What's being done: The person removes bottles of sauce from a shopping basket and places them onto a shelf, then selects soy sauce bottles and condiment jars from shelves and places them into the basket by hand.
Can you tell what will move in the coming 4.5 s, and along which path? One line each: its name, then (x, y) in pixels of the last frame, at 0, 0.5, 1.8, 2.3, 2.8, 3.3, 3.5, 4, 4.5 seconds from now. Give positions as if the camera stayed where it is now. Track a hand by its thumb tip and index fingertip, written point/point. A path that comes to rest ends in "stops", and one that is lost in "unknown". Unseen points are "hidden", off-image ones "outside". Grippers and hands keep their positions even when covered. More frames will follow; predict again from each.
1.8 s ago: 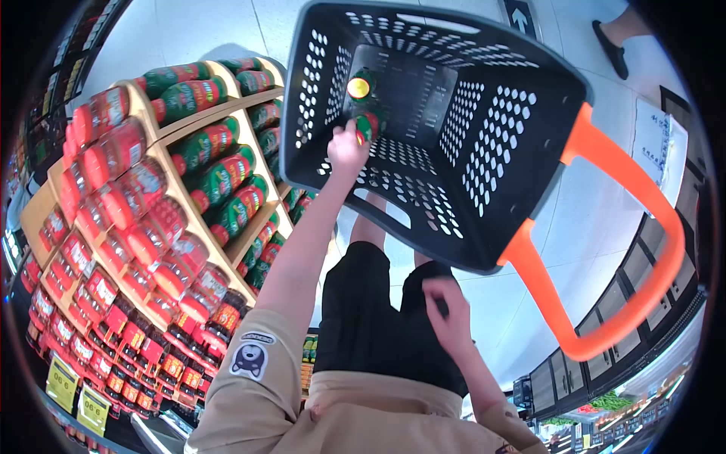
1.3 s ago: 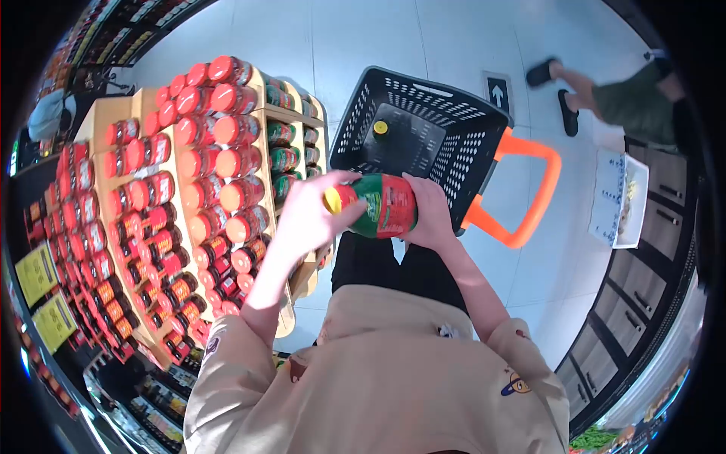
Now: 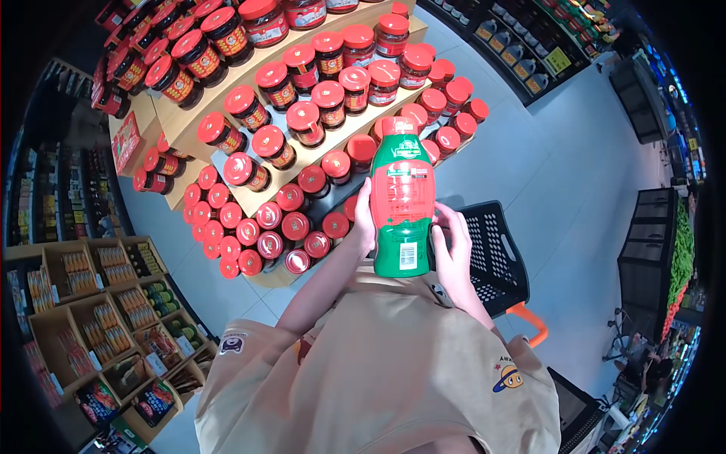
black shopping basket with orange handle: (490, 259) (490, 259) (490, 259) (497, 264) (504, 253) (505, 237) (502, 235) (496, 236) (505, 232)
green oyster sauce bottle: (402, 199) (402, 197) (478, 249) (510, 240) (515, 215) (483, 210) (476, 208) (476, 205) (515, 150)
left hand: (363, 176)/(408, 176) (362, 176)/(405, 172) (475, 214)/(483, 225) (516, 234)/(505, 209) (515, 228)/(517, 207) (482, 220)/(481, 204) (477, 218)/(475, 202) (474, 212)/(478, 198) (481, 217)/(471, 206)
right hand: (434, 229)/(436, 208) (431, 230)/(438, 202) (507, 368)/(525, 352) (503, 354)/(516, 349) (500, 334)/(511, 333) (501, 302)/(514, 314) (500, 297)/(514, 310) (514, 287)/(511, 293) (505, 280)/(520, 294)

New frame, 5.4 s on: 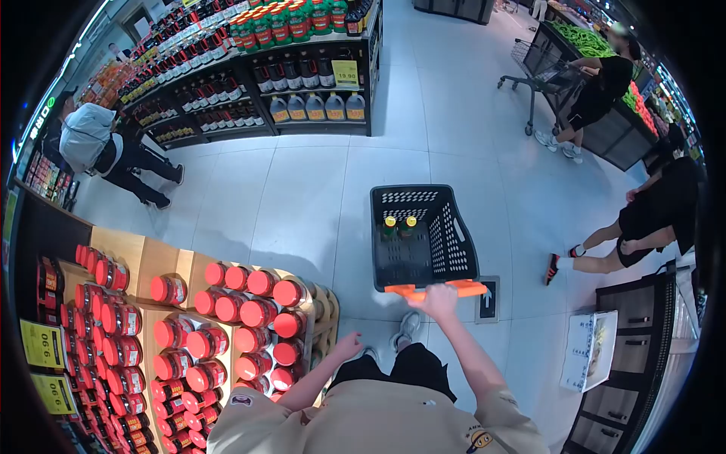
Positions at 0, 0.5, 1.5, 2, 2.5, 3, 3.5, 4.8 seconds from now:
black shopping basket with orange handle: (423, 238) (423, 149) (407, 109) (414, 140) stops
green oyster sauce bottle: (389, 229) (389, 229) (389, 229) (389, 229) (392, 141) (400, 93) (367, 28) (325, 26)
left hand: (363, 345)/(359, 335) (354, 273)/(351, 269) (301, 127)/(302, 128) (280, 118)/(279, 123) (271, 116)/(270, 120) (347, 87)/(349, 81) (357, 39)/(361, 31) (313, 31)/(323, 36)
right hand: (407, 302)/(431, 296) (399, 180)/(419, 183) (404, 118)/(417, 127) (390, 124)/(393, 127) (388, 138)/(401, 141) (404, 93)/(409, 100) (380, 14)/(377, 22) (322, 10)/(327, 11)

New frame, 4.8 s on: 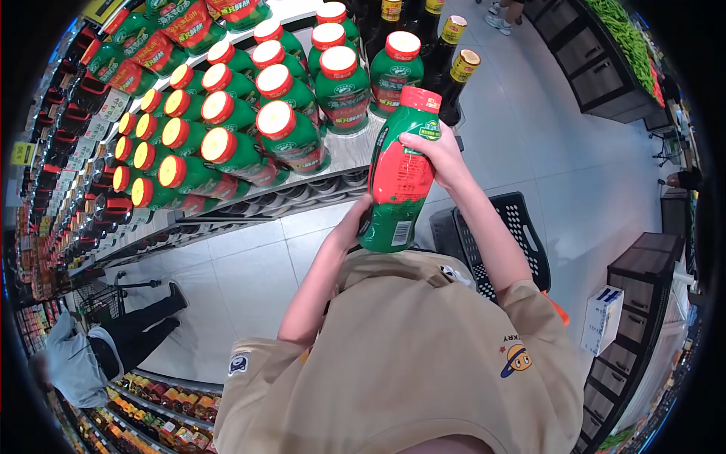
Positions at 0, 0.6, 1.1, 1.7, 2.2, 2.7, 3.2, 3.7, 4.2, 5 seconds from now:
green oyster sauce bottle: (403, 173) (397, 154) (369, 133) (344, 123) stops
green oyster sauce bottle: (473, 223) (473, 223) (473, 223) (473, 223) (473, 223) (473, 221) (527, 238) (554, 238) (497, 192) (490, 205)
left hand: (373, 195)/(396, 193) (419, 206)/(381, 160) (389, 148)/(342, 137) (385, 143)/(339, 136) (329, 315)/(325, 312) (359, 304)/(356, 302) (473, 260)/(477, 232) (521, 267)/(541, 218) (501, 232)/(488, 181) (467, 211)/(506, 220)
right hand: (401, 137)/(404, 120) (435, 147)/(423, 91) (491, 229)/(482, 215) (484, 271)/(480, 269) (472, 245)/(476, 245) (472, 223)/(480, 221) (536, 249)/(543, 239) (602, 233)/(600, 202) (538, 134)/(503, 121) (549, 141)/(509, 128)

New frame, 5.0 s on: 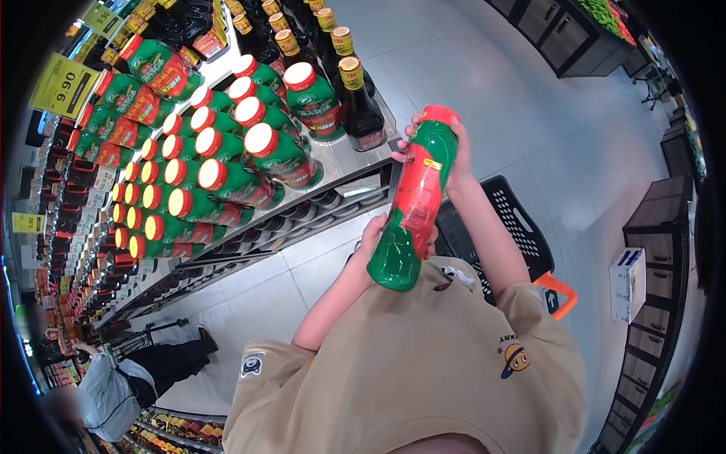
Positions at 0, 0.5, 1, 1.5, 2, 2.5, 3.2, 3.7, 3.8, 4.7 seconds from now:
black shopping basket with orange handle: (505, 233) (505, 233) (505, 233) (505, 233) (505, 233) (505, 233) (544, 262) (545, 253) (539, 238) (455, 103)
green oyster sauce bottle: (415, 199) (403, 184) (377, 168) (327, 146) (324, 134) stops
left hand: (375, 212)/(429, 210) (375, 212)/(418, 196) (366, 211)/(337, 171) (319, 174)/(276, 181) (320, 180)/(277, 184) (344, 191)/(332, 187) (534, 335)/(534, 314) (530, 303)/(534, 292) (523, 285)/(529, 275) (479, 149)/(470, 131)
right hand: (453, 112)/(407, 116) (395, 107)/(394, 118) (355, 156)/(365, 132) (295, 144)/(319, 118) (293, 130)/(318, 107) (311, 155)/(341, 112) (563, 318)/(564, 312) (545, 281)/(545, 285) (540, 265)/(540, 270) (488, 136)/(493, 145)

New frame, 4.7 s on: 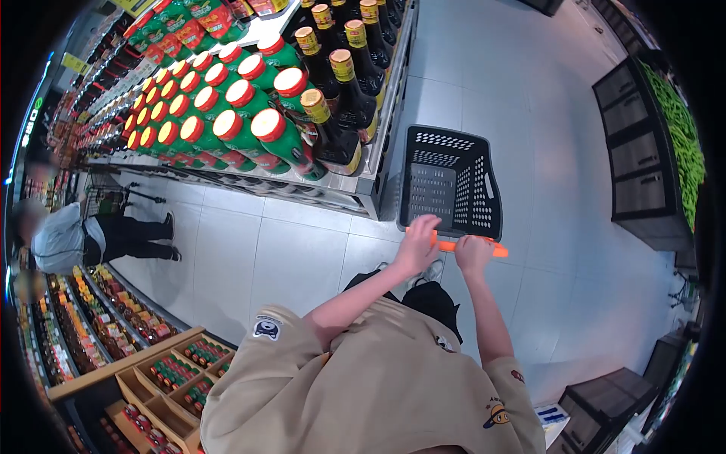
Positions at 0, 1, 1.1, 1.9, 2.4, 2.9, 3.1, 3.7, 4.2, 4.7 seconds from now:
black shopping basket with orange handle: (450, 184) (452, 173) (455, 171) (476, 166) stops
dark soy sauce bottle with yellow label: (332, 136) (354, 138) (380, 152) (451, 141) (452, 143) (457, 146) (456, 146) (452, 132) stops
left hand: (436, 243)/(437, 221) (352, 108)/(337, 97) (337, 85)/(348, 88) (435, 60)/(443, 74) (431, 63)/(448, 74) (435, 75)/(451, 84) (435, 75)/(450, 84) (439, 62)/(437, 73) (432, 55)/(459, 61) (439, 60)/(465, 69)
right hand: (466, 235)/(467, 246) (463, 219)/(469, 225) (455, 207)/(453, 197) (489, 151)/(448, 158) (495, 156)/(451, 163) (484, 179)/(476, 154) (485, 177)/(475, 154) (451, 181)/(484, 147) (446, 186)/(460, 151) (444, 180)/(464, 150)

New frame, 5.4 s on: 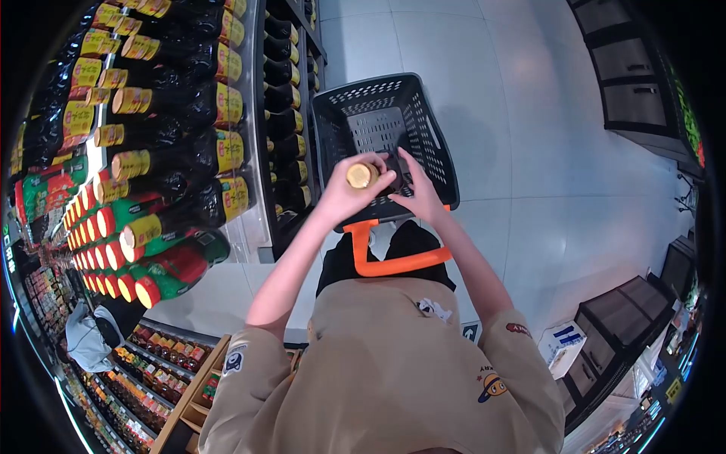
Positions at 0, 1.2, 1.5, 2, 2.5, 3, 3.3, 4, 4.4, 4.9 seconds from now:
black shopping basket with orange handle: (383, 145) (392, 130) (391, 137) (389, 125) (388, 147) (375, 164) (372, 148) (367, 126) (366, 126) (358, 150)
dark soy sauce bottle with yellow label: (377, 176) (366, 113) (362, 117) (348, 120) stops
dark soy sauce bottle with yellow label: (187, 212) (187, 212) (187, 212) (187, 212) (187, 212) (187, 212) (187, 212) (186, 205) (153, 276) (239, 280)
left hand: (393, 176)/(380, 177) (363, 119)/(359, 121) (357, 120)/(353, 124) (384, 147)/(377, 144) (300, 219)/(294, 213) (430, 276)/(424, 242) (420, 234)/(418, 218) (176, 202)/(155, 201) (147, 294)/(127, 284) (125, 243)/(156, 209)
right hand: (392, 197)/(403, 152) (480, 194)/(483, 211) (486, 204)/(486, 217) (485, 198)/(487, 213) (482, 197)/(483, 208) (446, 248)/(460, 234) (434, 227)/(450, 216) (423, 194)/(439, 182) (422, 195)/(438, 183) (401, 191)/(384, 166)

